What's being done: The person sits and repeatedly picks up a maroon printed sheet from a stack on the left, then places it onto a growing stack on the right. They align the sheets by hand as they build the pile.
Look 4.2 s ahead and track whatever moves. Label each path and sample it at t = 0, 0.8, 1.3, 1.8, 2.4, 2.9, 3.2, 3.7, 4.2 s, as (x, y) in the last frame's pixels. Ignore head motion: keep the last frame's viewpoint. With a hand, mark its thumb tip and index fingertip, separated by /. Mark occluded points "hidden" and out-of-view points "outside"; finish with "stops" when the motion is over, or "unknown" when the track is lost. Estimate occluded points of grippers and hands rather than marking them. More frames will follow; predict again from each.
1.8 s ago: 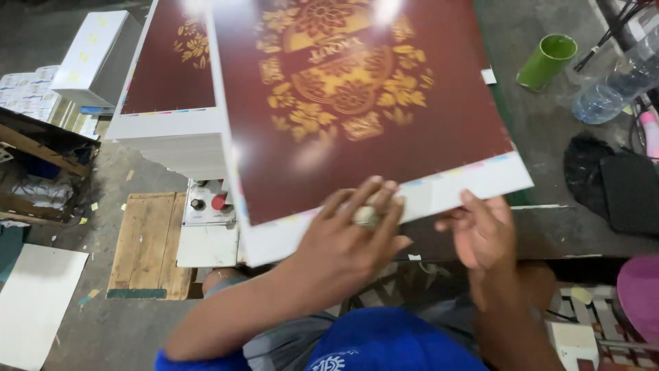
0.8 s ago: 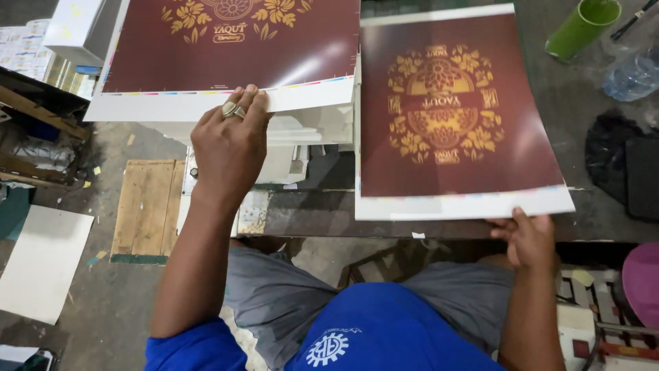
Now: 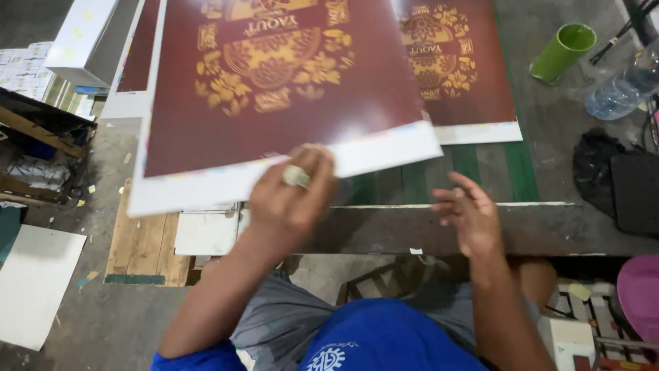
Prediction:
maroon printed sheet: (278, 77) (435, 121) (460, 149) (440, 116) (461, 77) (461, 77) (461, 77) (461, 77) hidden
maroon printed sheet: (135, 57) (135, 57) (238, 46) (248, 65) (283, 75) (343, 89) (412, 110) (466, 145) (442, 131)
maroon printed sheet: hidden hidden hidden hidden (143, 60) (143, 60) (143, 60) (241, 54) (236, 65)
left hand: (324, 168)/(325, 150) (287, 124)/(271, 90) (253, 104)/(253, 97) (278, 135)/(276, 128) (327, 171)/(328, 160) (370, 231)/(363, 190) (279, 124)/(271, 99) (270, 110)/(259, 96) (266, 121)/(259, 107)
right hand: (458, 191)/(456, 175) (530, 233)/(531, 223) (535, 261)/(539, 254) (503, 203)/(504, 194) (457, 198)/(454, 184) (452, 194)/(445, 184) (514, 226)/(513, 214) (543, 271)/(545, 265) (515, 229)/(517, 217)

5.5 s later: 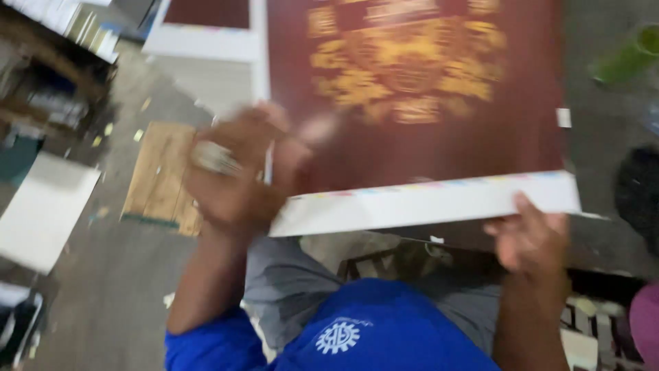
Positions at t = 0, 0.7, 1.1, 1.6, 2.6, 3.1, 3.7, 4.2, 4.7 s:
maroon printed sheet: (412, 77) (520, 130) (497, 149) (498, 107) (556, 22) (556, 22) (556, 22) hidden hidden
maroon printed sheet: (204, 19) (204, 19) (204, 19) (204, 19) outside (452, 28) (535, 124) (509, 107) (515, 50)
left hand: (297, 132)/(283, 128) (233, 143)/(212, 145) (226, 138)/(217, 140) (211, 115)/(171, 107) (365, 123)/(374, 102) (414, 203)/(417, 155) (319, 90)/(315, 61) (312, 89)/(311, 68) (297, 79)/(298, 64)
right hand: (521, 196)/(529, 178) (577, 294)/(580, 284) (558, 288)/(561, 285) (556, 219)/(559, 208) (469, 182)/(466, 164) (532, 198)/(530, 195) (564, 273)/(568, 271) (530, 222)/(531, 213) (519, 171)/(523, 167)

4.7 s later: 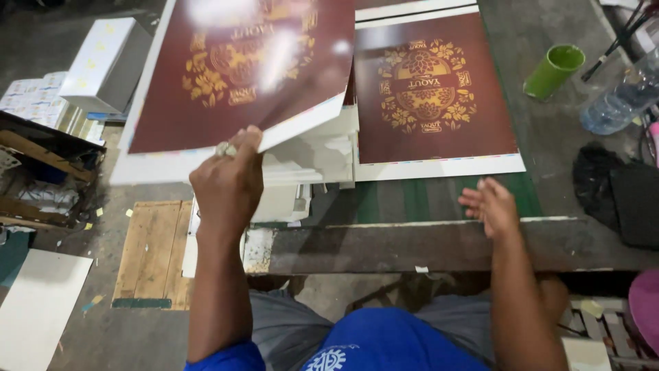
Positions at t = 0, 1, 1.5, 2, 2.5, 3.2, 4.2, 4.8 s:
maroon printed sheet: (245, 67) (418, 123) (454, 171) (436, 124) (442, 91) hidden hidden hidden
maroon printed sheet: hidden (219, 57) (253, 76) (248, 74) (273, 77) (389, 110) (440, 142) (438, 104)
maroon printed sheet: hidden hidden hidden hidden (154, 95) (154, 95) (252, 84) (270, 94)
left hand: (255, 144)/(254, 132) (286, 146)/(277, 124) (278, 136)/(277, 126) (269, 138)/(270, 130) (299, 158)/(301, 149) (300, 166)/(290, 144) (278, 144)/(275, 131) (309, 175)/(303, 157)
right hand: (481, 183)/(485, 178) (512, 235)/(516, 223) (542, 278)/(545, 276) (500, 201)/(499, 192) (467, 210)/(465, 196) (499, 219)/(500, 207) (511, 233)/(511, 223) (486, 222)/(485, 207)

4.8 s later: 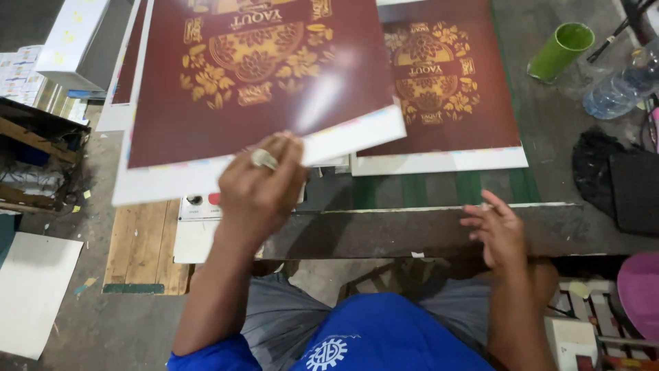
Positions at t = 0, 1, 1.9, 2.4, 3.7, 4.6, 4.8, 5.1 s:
maroon printed sheet: (257, 67) (435, 119) (442, 121) (435, 85) (435, 85) hidden hidden hidden
maroon printed sheet: (122, 72) (122, 72) (231, 54) (244, 59) (471, 144) (437, 101) (433, 92) (433, 92)
maroon printed sheet: hidden hidden hidden hidden (239, 58) (236, 58) (243, 69) (310, 92)
left hand: (302, 158)/(295, 139) (301, 137)/(266, 81) (269, 109)/(267, 99) (275, 125)/(275, 117) (286, 114)/(279, 96) (275, 116)/(267, 104) (286, 134)/(281, 121) (382, 198)/(389, 169)
right hand: (485, 208)/(484, 192) (526, 240)/(527, 228) (508, 211)/(507, 203) (493, 200)/(495, 190) (555, 272)/(559, 262) (513, 191)/(509, 189) (508, 206)/(514, 195) (447, 200)/(440, 176)

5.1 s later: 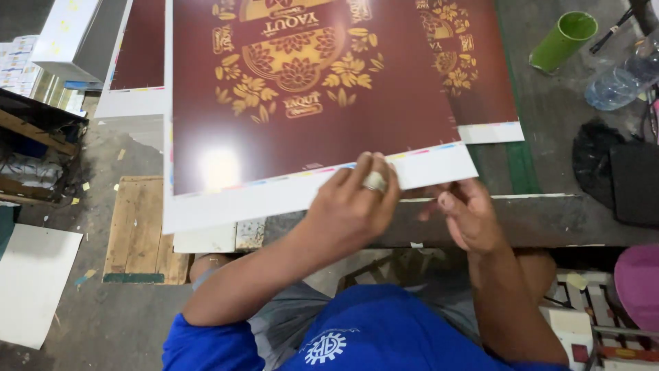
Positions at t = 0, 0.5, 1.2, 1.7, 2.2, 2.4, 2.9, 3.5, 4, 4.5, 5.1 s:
maroon printed sheet: (304, 82) (396, 91) (455, 143) (433, 109) (465, 69) (465, 69) (465, 69) (465, 69) hidden hidden hidden
maroon printed sheet: (137, 49) (137, 49) (230, 53) (229, 58) (271, 73) (314, 80) (390, 96) (474, 138) (445, 126) (434, 88) (434, 88)
maroon printed sheet: hidden hidden hidden hidden (135, 53) (135, 53) (135, 53) (230, 48) (233, 56) (241, 60) (320, 83)
left hand: (379, 193)/(386, 163) (321, 164)/(296, 131) (272, 99)/(266, 91) (279, 107)/(275, 92) (331, 148)/(327, 131) (391, 193)/(397, 161) (303, 148)/(287, 122) (265, 92)/(260, 92) (280, 111)/(274, 100) (275, 120)/(271, 113) (403, 228)/(400, 188)
right hand: (446, 195)/(438, 171) (519, 206)/(525, 195) (548, 261)/(552, 259) (519, 196)/(520, 188) (494, 200)/(498, 186) (438, 197)/(431, 169) (504, 208)/(503, 197) (552, 264)/(555, 257) (511, 226)/(510, 217) (506, 199)/(510, 191) (432, 178)/(427, 157)

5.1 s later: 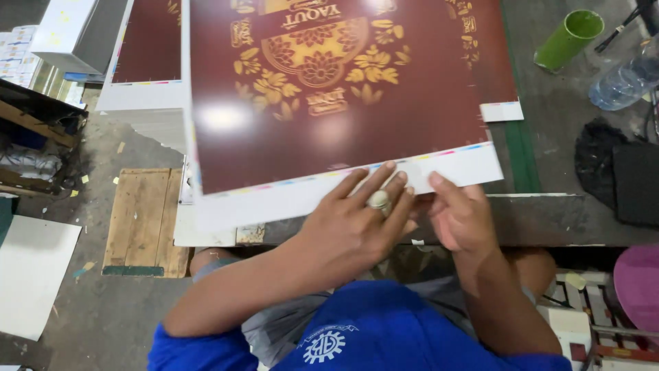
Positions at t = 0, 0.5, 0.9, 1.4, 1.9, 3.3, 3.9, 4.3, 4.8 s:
maroon printed sheet: (329, 77) (453, 111) (463, 149) (443, 115) (447, 84) (447, 84) hidden hidden hidden
maroon printed sheet: (147, 43) (147, 43) (230, 45) (233, 52) (259, 59) (470, 137) (442, 107) (440, 78) (440, 78)
maroon printed sheet: hidden hidden hidden hidden (125, 58) (235, 25) (233, 39) (233, 35) (332, 65)
left hand: (407, 226)/(405, 187) (308, 114)/(283, 61) (273, 87)/(264, 79) (281, 106)/(277, 95) (298, 137)/(300, 122) (252, 91)/(251, 94) (262, 103)/(258, 99) (255, 98)/(253, 99) (411, 192)/(404, 162)
right hand: (435, 176)/(430, 155) (535, 239)/(534, 233) (544, 263)/(548, 256) (509, 208)/(509, 200) (492, 211)/(491, 200) (546, 260)/(548, 258) (507, 207)/(507, 198) (514, 194)/(520, 187) (427, 179)/(415, 165)

